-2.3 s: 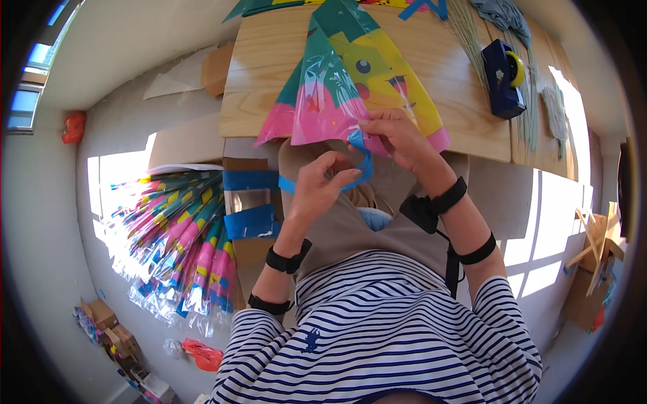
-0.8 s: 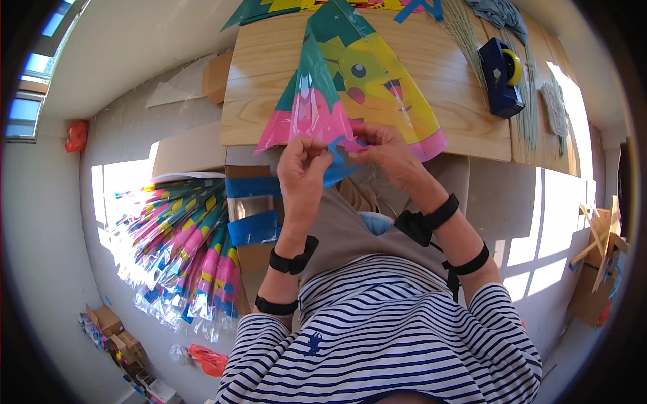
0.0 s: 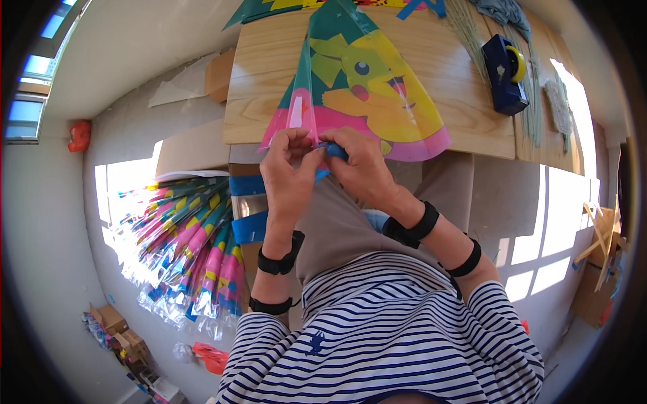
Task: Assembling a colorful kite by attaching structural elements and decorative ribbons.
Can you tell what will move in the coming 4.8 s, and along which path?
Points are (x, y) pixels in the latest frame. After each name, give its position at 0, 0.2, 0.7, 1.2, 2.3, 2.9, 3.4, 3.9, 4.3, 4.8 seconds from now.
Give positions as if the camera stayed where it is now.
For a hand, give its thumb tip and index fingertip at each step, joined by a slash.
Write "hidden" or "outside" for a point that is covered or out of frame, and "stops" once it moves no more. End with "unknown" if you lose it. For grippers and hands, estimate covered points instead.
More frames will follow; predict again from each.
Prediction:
Pikachu kite: (354, 86) (351, 86) (351, 87) (352, 89) (356, 83) (391, 73) (412, 72) (408, 77) (411, 83) (411, 83)
narrow blue ribbon: (330, 157) (322, 162) (319, 166) (322, 159) (340, 169) (379, 163) (478, 164) stops
narrow blue ribbon: (299, 191) (299, 191) (299, 191) (299, 191) (299, 191) (299, 191) (354, 219) (427, 125) (382, 116) (245, 152)
left hand: (320, 149)/(306, 134) (304, 154)/(296, 138) (300, 156)/(294, 140) (302, 153)/(298, 140) (303, 148)/(300, 138) (483, 92)/(468, 84) (406, 87)/(397, 62) (375, 138)/(372, 113) (365, 144)/(364, 135) (152, 133)/(164, 122)
right hand: (330, 156)/(325, 135) (325, 161)/(322, 140) (321, 164)/(321, 146) (326, 157)/(323, 141) (378, 159)/(367, 155) (375, 221)/(372, 208) (390, 247)/(382, 242) (446, 125)/(431, 138) (385, 139)/(384, 125) (318, 192)/(312, 152)

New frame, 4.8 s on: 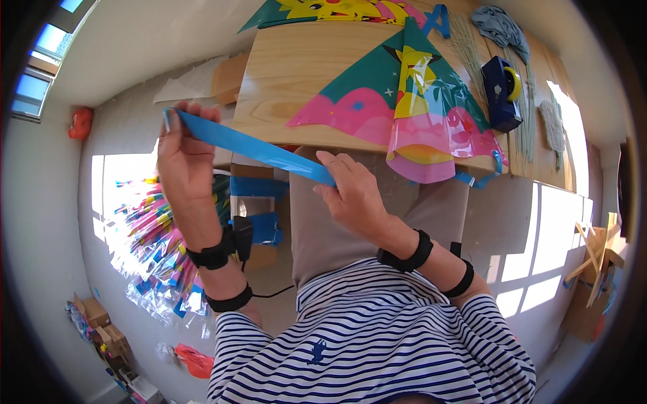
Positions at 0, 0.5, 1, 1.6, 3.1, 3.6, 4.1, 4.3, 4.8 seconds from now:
narrow blue ribbon: (253, 148) (195, 192) (296, 150) (298, 139) (298, 127) (297, 126) (297, 124) (298, 125) (291, 125)
left hand: (168, 114)/(182, 106) (149, 168)/(156, 168) (302, 157)/(304, 164) (305, 149)/(307, 155) (300, 142)/(298, 155) (301, 141)/(297, 155) (300, 141)/(295, 156) (301, 142)/(296, 157) (290, 147)/(280, 142)
right hand: (322, 190)/(320, 151) (306, 205)/(300, 185) (330, 141)/(328, 130) (320, 126)/(323, 124) (322, 118)/(327, 118) stops

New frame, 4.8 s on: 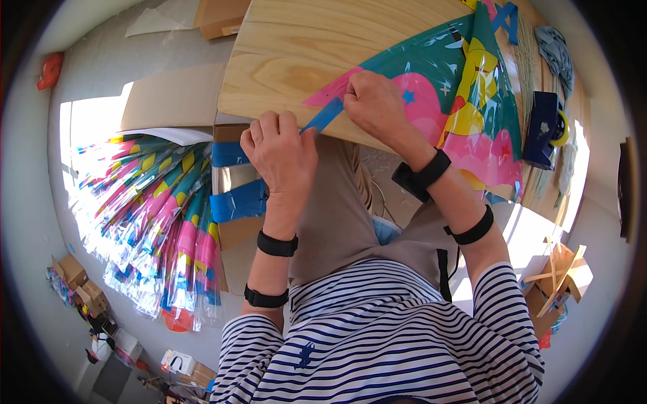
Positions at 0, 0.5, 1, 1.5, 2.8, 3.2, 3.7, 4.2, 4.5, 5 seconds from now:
Pikachu kite: (465, 97) (466, 98) (466, 97) (468, 100) (454, 91) (460, 89) (427, 55) (435, 54) (430, 62) (425, 52)
narrow blue ribbon: (322, 118) (335, 104) (336, 103) (337, 100) hidden (233, 66) stops
left hand: (305, 130)/(292, 123) (337, 142)/(338, 110) (337, 141)/(337, 110) (336, 136)/(341, 106) (368, 73)/(357, 62) (257, 9)/(248, 13) outside (395, 85)/(381, 41) (387, 104)/(367, 57) (297, 132)/(279, 104)
right hand: (350, 93)/(356, 94) (351, 93)/(354, 93) (350, 92)/(356, 92) (356, 87)/(366, 86) (495, 112)/(507, 111) (529, 111)/(533, 109) (521, 62)/(524, 59) (461, 96)/(479, 75) (482, 114)/(501, 99) (440, 125)/(457, 98)

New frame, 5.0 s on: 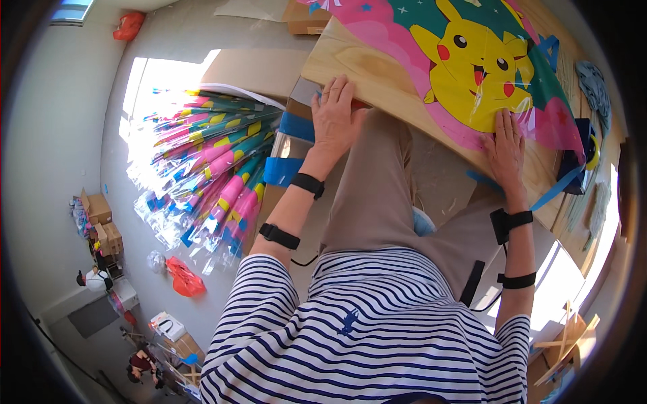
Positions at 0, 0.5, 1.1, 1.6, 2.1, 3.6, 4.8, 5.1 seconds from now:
Pikachu kite: (475, 66) (494, 58) (486, 57) stops
wide blue ribbon: hidden hidden hidden hidden (294, 179) (420, 159) stops
bundle of wide blue ribbons: (283, 172) (283, 172) (297, 178) (283, 175) (281, 182) (289, 175) (288, 175) (282, 170)
left hand: (362, 111)/(352, 83) (279, 160)/(275, 152) (293, 165)/(297, 160) (278, 175)/(279, 169) (285, 184)/(286, 173) (278, 182)/(254, 159) (273, 183)/(268, 173) (255, 171)/(247, 159)
right hand: (485, 134)/(501, 112) (482, 104)/(491, 89) (473, 130)/(481, 121) (323, 165)/(320, 143) (298, 181)/(301, 178) (504, 149)/(498, 149) (489, 155)/(485, 158) (479, 151)/(476, 153)

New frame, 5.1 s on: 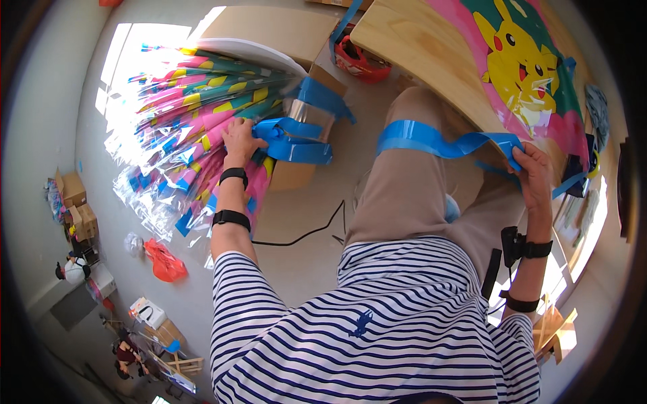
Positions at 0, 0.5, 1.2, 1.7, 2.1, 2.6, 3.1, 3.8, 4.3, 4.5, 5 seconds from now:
wide blue ribbon: (457, 146) (458, 147) (511, 170) (506, 191) (473, 200) (525, 221) (537, 216) (505, 202) (511, 184) (511, 174) (485, 164)
wide blue ribbon: hidden hidden (476, 149) (501, 143) (566, 59) (598, 86) hidden hidden hidden hidden hidden
bundle of wide blue ribbons: (293, 142) (294, 143) (358, 157) stops
left hand: (260, 142)/(251, 128) (257, 136)/(260, 129) (494, 143)/(496, 147) (465, 165)/(463, 159) unknown
right hand: (516, 148)/(510, 149) (514, 151)/(508, 152) (502, 175)/(511, 181) (520, 219)/(520, 222) (491, 245)/(492, 244) (528, 221)/(527, 229) (546, 214)/(537, 232) (512, 215)/(514, 227) (515, 197)/(503, 191) (520, 197)/(516, 200) (475, 203)/(478, 198)

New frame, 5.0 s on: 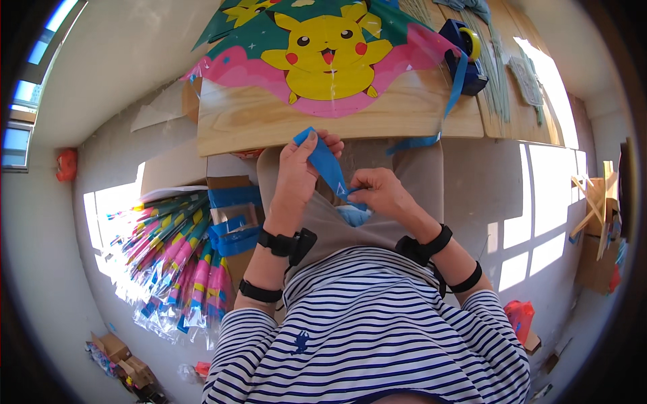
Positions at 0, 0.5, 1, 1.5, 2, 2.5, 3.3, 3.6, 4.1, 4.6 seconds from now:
wide blue ribbon: (327, 165) (329, 146) (338, 160) (331, 141) (329, 141) (330, 143) (330, 147) (340, 165) (353, 172) (345, 162)
left hand: (314, 132)/(326, 132) (344, 170)/(351, 174) (324, 161)/(328, 151) (311, 130)/(305, 116) (323, 147)/(328, 125) (324, 147)/(328, 125) (325, 146)/(329, 126) (325, 140)/(331, 125) (329, 141)/(332, 125) (326, 149)/(329, 126)
right hand: (352, 198)/(355, 191) (342, 145)/(334, 158) (331, 147)/(330, 144) (327, 147)/(325, 151) (322, 154)/(318, 154) (323, 155)/(319, 155) (339, 157)/(341, 153) (341, 131)/(347, 104) (353, 129)/(364, 99) (487, 88)/(489, 91)

